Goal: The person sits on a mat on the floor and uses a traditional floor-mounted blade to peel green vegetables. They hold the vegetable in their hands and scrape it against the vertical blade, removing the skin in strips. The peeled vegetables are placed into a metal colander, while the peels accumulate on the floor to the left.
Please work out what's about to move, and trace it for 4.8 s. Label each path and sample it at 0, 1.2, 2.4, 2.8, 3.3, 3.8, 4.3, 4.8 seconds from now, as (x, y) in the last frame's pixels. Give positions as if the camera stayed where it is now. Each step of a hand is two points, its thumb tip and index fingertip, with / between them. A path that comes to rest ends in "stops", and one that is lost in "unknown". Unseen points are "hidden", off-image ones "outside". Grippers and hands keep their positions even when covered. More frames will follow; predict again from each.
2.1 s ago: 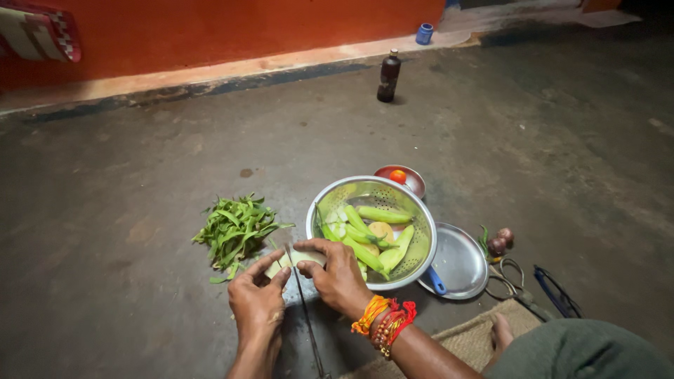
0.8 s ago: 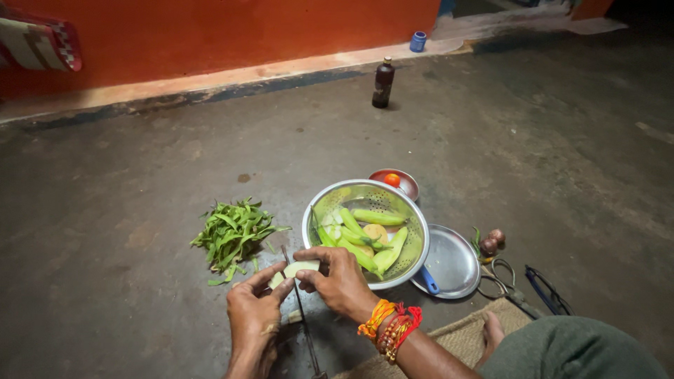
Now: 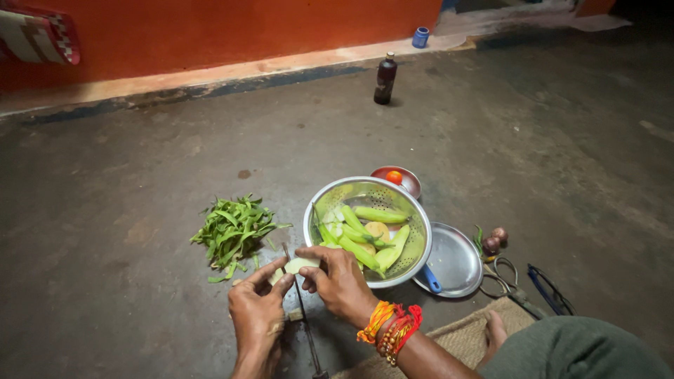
pale peeled gourd piece: (296, 267) (293, 273) (290, 264) (291, 273) (286, 272) (285, 270) (284, 266) (281, 276)

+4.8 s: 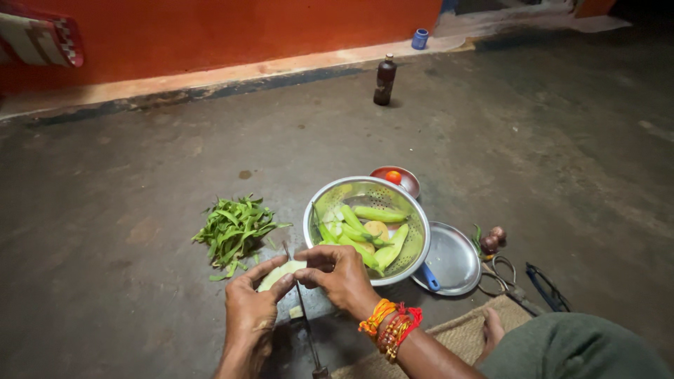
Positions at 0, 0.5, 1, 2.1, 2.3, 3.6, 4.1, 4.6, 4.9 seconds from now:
left hand: (294, 275)/(283, 257) (290, 271)/(283, 255) (287, 267)/(278, 251) (291, 275)/(281, 256) (291, 275)/(282, 256) (283, 262)/(276, 251) (289, 269)/(284, 256) (285, 265)/(281, 254) (285, 264)/(280, 254)
right hand: (300, 274)/(297, 259) (301, 269)/(296, 255) (296, 267)/(293, 252) (296, 271)/(292, 259) (296, 269)/(291, 256) (294, 257)/(293, 250) (300, 263)/(296, 257) (294, 265)/(290, 255) (292, 261)/(290, 254)

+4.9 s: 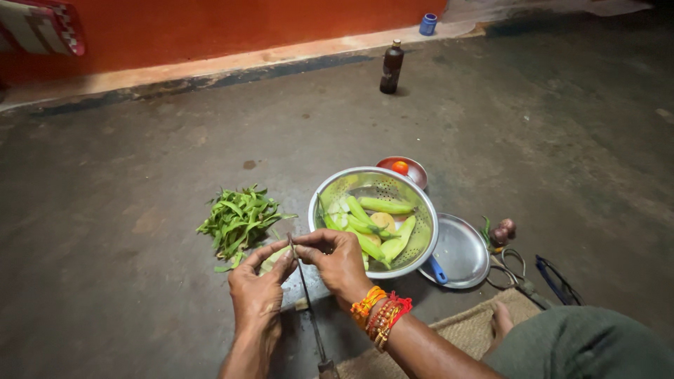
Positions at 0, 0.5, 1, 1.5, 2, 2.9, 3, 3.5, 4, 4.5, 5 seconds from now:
pale peeled gourd piece: (276, 259) (279, 260) (315, 254) hidden hidden hidden hidden hidden hidden hidden hidden
slender peeled green gourd: (331, 222) (331, 222) (331, 222) (331, 222) (331, 222) (322, 229) (322, 230) (335, 227) (324, 228) (319, 264) (325, 262)
left hand: (290, 253)/(285, 243) (293, 255)/(287, 245) (318, 253)/(321, 240) (310, 199)/(338, 193) (305, 262)/(319, 254) (296, 263)/(302, 257) (294, 263)/(302, 257) (295, 268)/(301, 262) (303, 261)/(295, 262) (320, 266)/(322, 264) (327, 268)/(319, 261)
right hand: (298, 250)/(295, 243) (299, 246)/(295, 241) (323, 239)/(321, 234) (360, 209)/(354, 199) (337, 227)/(333, 213) (322, 229)/(321, 217) (320, 228)/(321, 219) (345, 198)/(348, 195) (348, 191)/(351, 189) (325, 226)/(322, 223) (317, 254)/(319, 256)

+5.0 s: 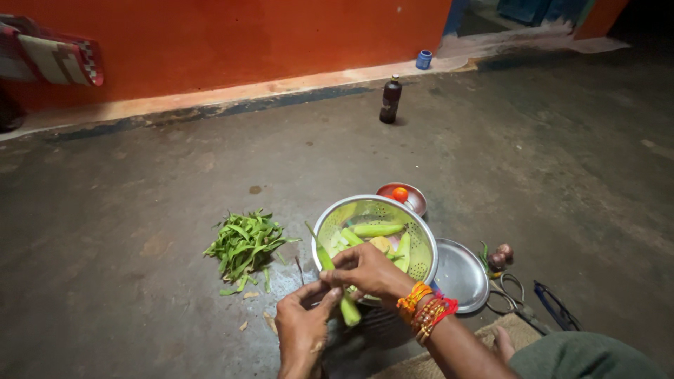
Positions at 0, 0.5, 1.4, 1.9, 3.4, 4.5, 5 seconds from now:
slender peeled green gourd: (337, 284) (326, 260) (322, 273) (323, 266) (326, 279) (316, 299) (312, 295)
left hand: (336, 291)/(328, 284) (266, 272)/(270, 256) (296, 284)/(278, 275) (295, 280)/(286, 273) (307, 290)/(295, 281) (305, 286)/(300, 276) (304, 287)/(298, 275)
right hand: (326, 277)/(328, 279) (318, 271)/(310, 258) (320, 284)/(317, 267) (321, 277)/(314, 261) (331, 288)/(323, 258) (316, 284)/(313, 280) (314, 282)/(311, 272)

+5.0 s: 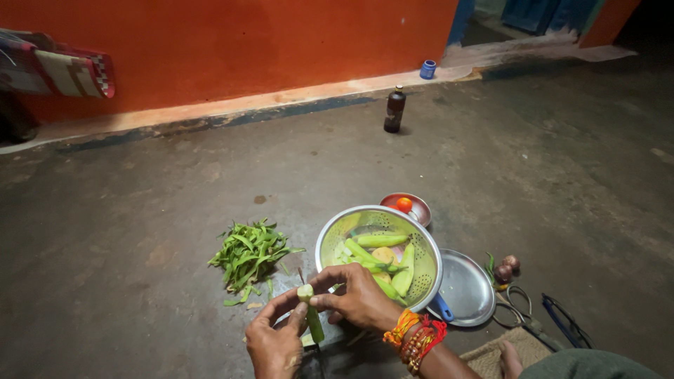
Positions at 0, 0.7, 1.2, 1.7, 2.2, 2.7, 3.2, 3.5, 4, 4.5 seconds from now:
slender peeled green gourd: (312, 315) (314, 316) (314, 311) (314, 310) (312, 303) (310, 297) (309, 294) (308, 290) (307, 288) (307, 284)
left hand: (304, 305)/(298, 292) (304, 295)/(300, 284) (303, 290)/(300, 281) (302, 286)/(300, 280) (299, 275)/(297, 271) (301, 288)/(300, 286) (302, 284)/(300, 281) (300, 282)/(296, 280) (301, 285)/(298, 282) (302, 281)/(297, 274)
right hand: (314, 301)/(311, 290) (313, 292)/(310, 283) (312, 287)/(309, 281) (311, 282)/(310, 279) (308, 274)/(308, 271) (313, 283)/(312, 276) (310, 280)/(310, 273) (309, 276)/(309, 272) (311, 277)/(308, 267) (309, 278)/(307, 262)

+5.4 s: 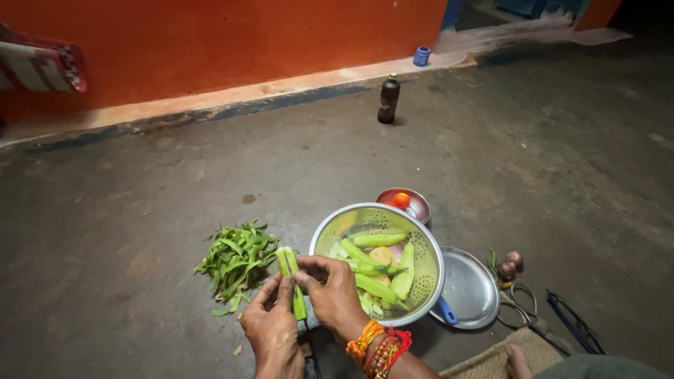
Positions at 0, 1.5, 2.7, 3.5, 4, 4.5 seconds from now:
slender peeled green gourd: (293, 283) (287, 251) (334, 259) (353, 266) (361, 265) (319, 324)
left hand: (288, 279)/(285, 274) (285, 244)/(282, 234) (326, 265)/(318, 244) (361, 321)/(359, 275) (364, 313)/(363, 276) (322, 339)/(308, 343)
right hand: (298, 277)/(294, 264) (293, 247)/(288, 232) (332, 255)/(325, 242) (353, 274)/(358, 255) (363, 262)/(364, 249) (328, 325)/(323, 319)

